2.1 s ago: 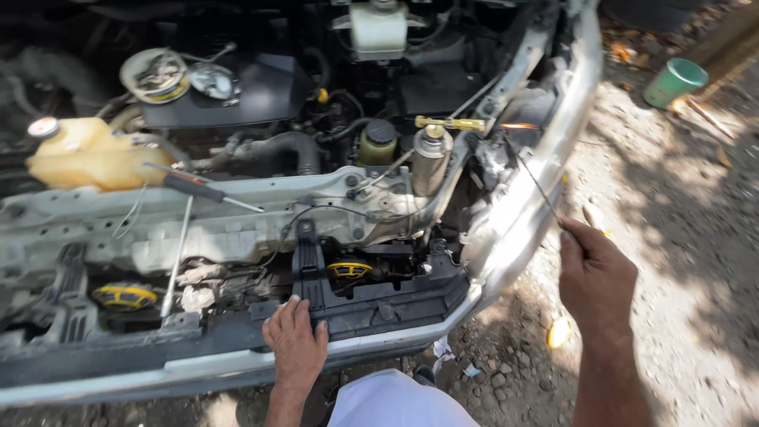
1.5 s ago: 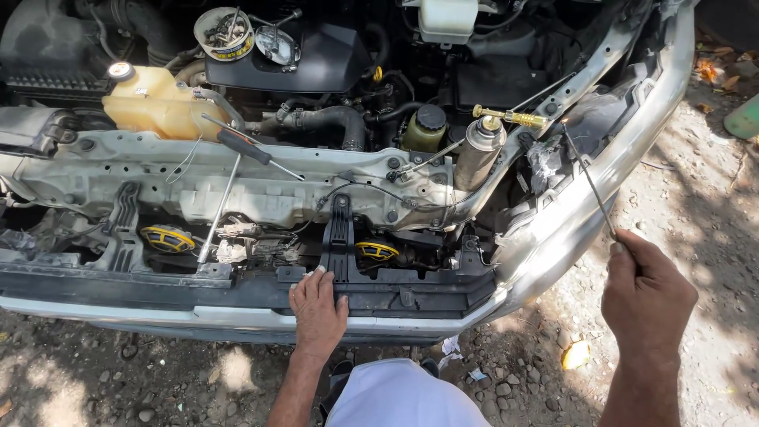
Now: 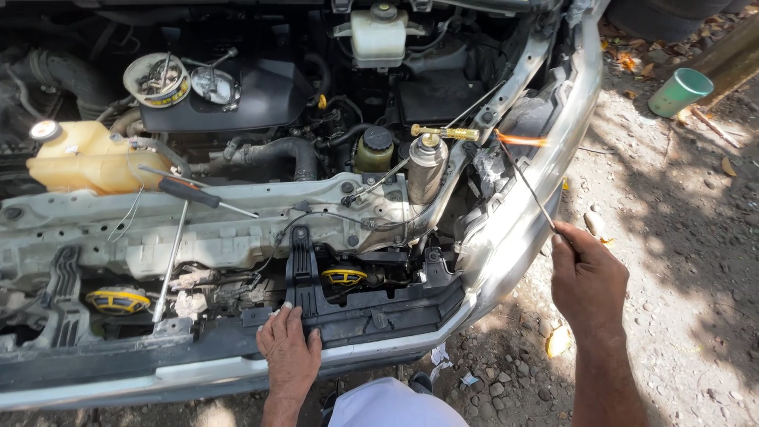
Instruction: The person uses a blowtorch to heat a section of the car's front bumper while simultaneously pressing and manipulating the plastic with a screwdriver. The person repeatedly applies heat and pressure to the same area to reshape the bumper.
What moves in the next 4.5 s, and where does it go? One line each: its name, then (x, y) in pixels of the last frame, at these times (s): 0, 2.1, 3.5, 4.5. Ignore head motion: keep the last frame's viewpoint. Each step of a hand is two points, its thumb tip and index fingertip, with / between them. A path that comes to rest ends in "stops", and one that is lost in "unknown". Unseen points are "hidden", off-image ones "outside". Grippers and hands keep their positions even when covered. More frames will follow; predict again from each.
thin metal rod with bent tip: (527, 185) hidden (511, 346) (488, 368)
orange-handled pliers: hidden (587, 237) (399, 377) (403, 361)
left hand: (317, 334)/(298, 310) (509, 350)/(472, 315) (410, 413)/(412, 409) (408, 395)/(410, 392)
right hand: (559, 239)/(558, 226) (636, 312)/(620, 309) (521, 408)/(509, 397) (507, 414)/(497, 405)

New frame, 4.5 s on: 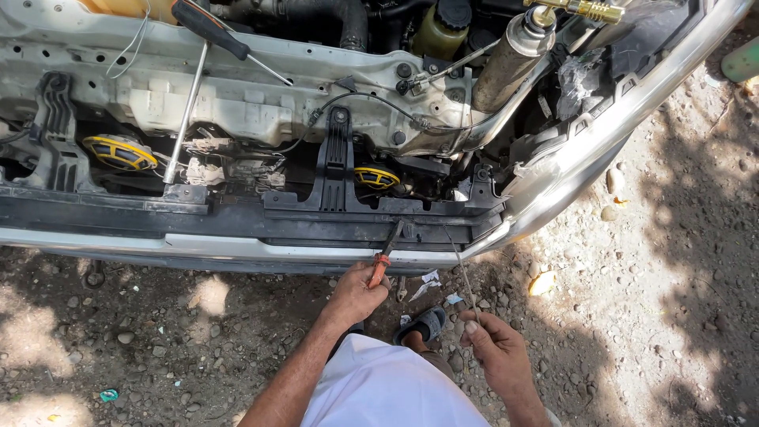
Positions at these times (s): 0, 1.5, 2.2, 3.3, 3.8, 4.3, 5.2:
thin metal rod with bent tip: (466, 282) (646, 156) (658, 143) (657, 140) (662, 143) stops
orange-handled pliers: (383, 260) (368, 263) (363, 268) stops
left hand: (381, 290)/(384, 288) (370, 283)/(362, 281) (366, 288)/(351, 281) stops
right hand: (473, 325)/(465, 316) (666, 234)/(657, 220) (667, 202)/(658, 192) (667, 202)/(656, 192) (670, 205)/(660, 194) stops

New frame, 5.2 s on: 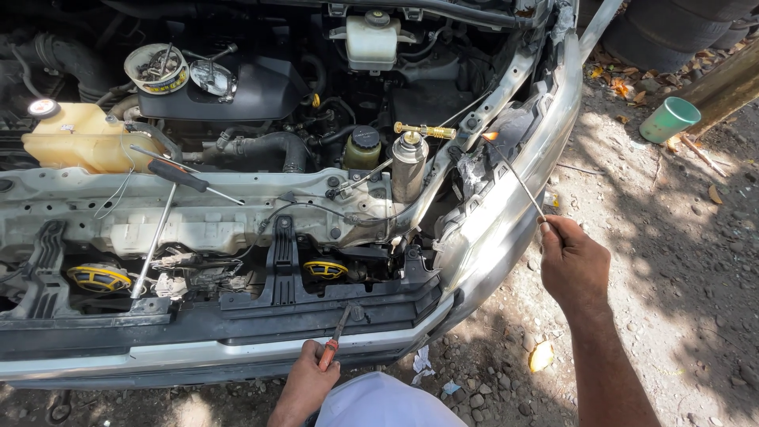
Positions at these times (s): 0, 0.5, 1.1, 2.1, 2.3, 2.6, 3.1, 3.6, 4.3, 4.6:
thin metal rod with bent tip: (524, 186) (521, 184) (521, 182) (526, 180) (526, 185) (413, 291) (395, 309) stops
right hand: (546, 229)/(541, 221) (544, 226)/(538, 218) (545, 226)/(538, 219) (550, 229)/(547, 222) (547, 228)/(542, 221) (465, 305)/(458, 297) (425, 316)/(419, 307) (423, 311)/(417, 302) stops

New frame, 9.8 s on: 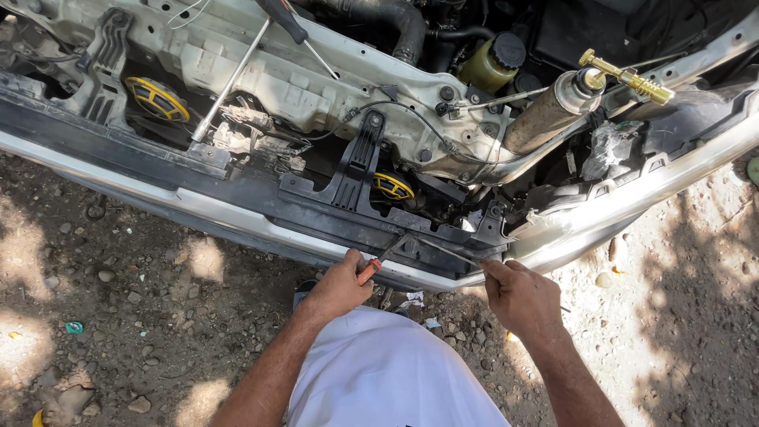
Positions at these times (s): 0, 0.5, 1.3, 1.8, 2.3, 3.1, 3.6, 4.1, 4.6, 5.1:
thin metal rod with bent tip: (458, 256) (458, 257) (441, 264) (443, 265) (441, 264) (440, 265) (438, 264) (439, 263) (543, 243) (700, 212)
left hand: (368, 286)/(359, 272) (367, 287)/(359, 272) (367, 286)/(360, 271) (369, 286)/(359, 272) (363, 290)/(365, 282) (364, 288)/(367, 279) (365, 290)/(369, 279) (363, 289)/(367, 280) (365, 289)/(371, 279) (364, 293)/(366, 286)
right hand: (486, 273)/(484, 264) (486, 274)/(482, 266) (477, 299)/(471, 290) (478, 297)/(470, 287) (479, 304)/(472, 294) (473, 301)/(467, 293) (471, 302)/(466, 290) (470, 301)/(465, 290) (619, 288)/(616, 266) (698, 275)/(692, 258)

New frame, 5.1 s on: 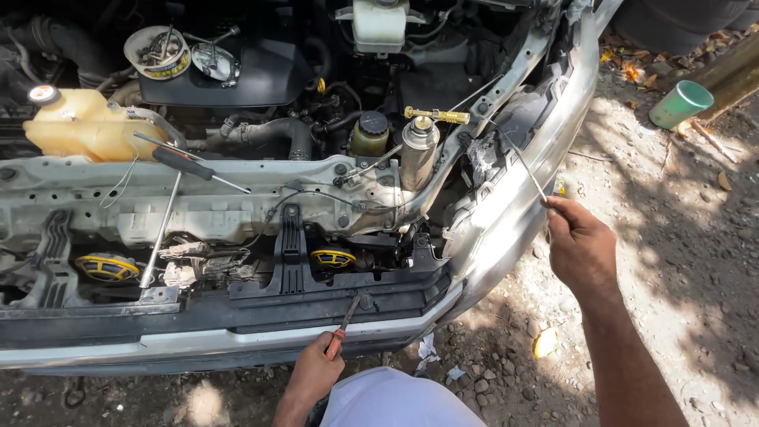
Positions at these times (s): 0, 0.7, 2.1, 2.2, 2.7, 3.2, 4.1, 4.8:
thin metal rod with bent tip: (527, 170) (523, 168) (521, 167) (521, 166) (523, 165) (527, 168) (531, 174) (517, 155)

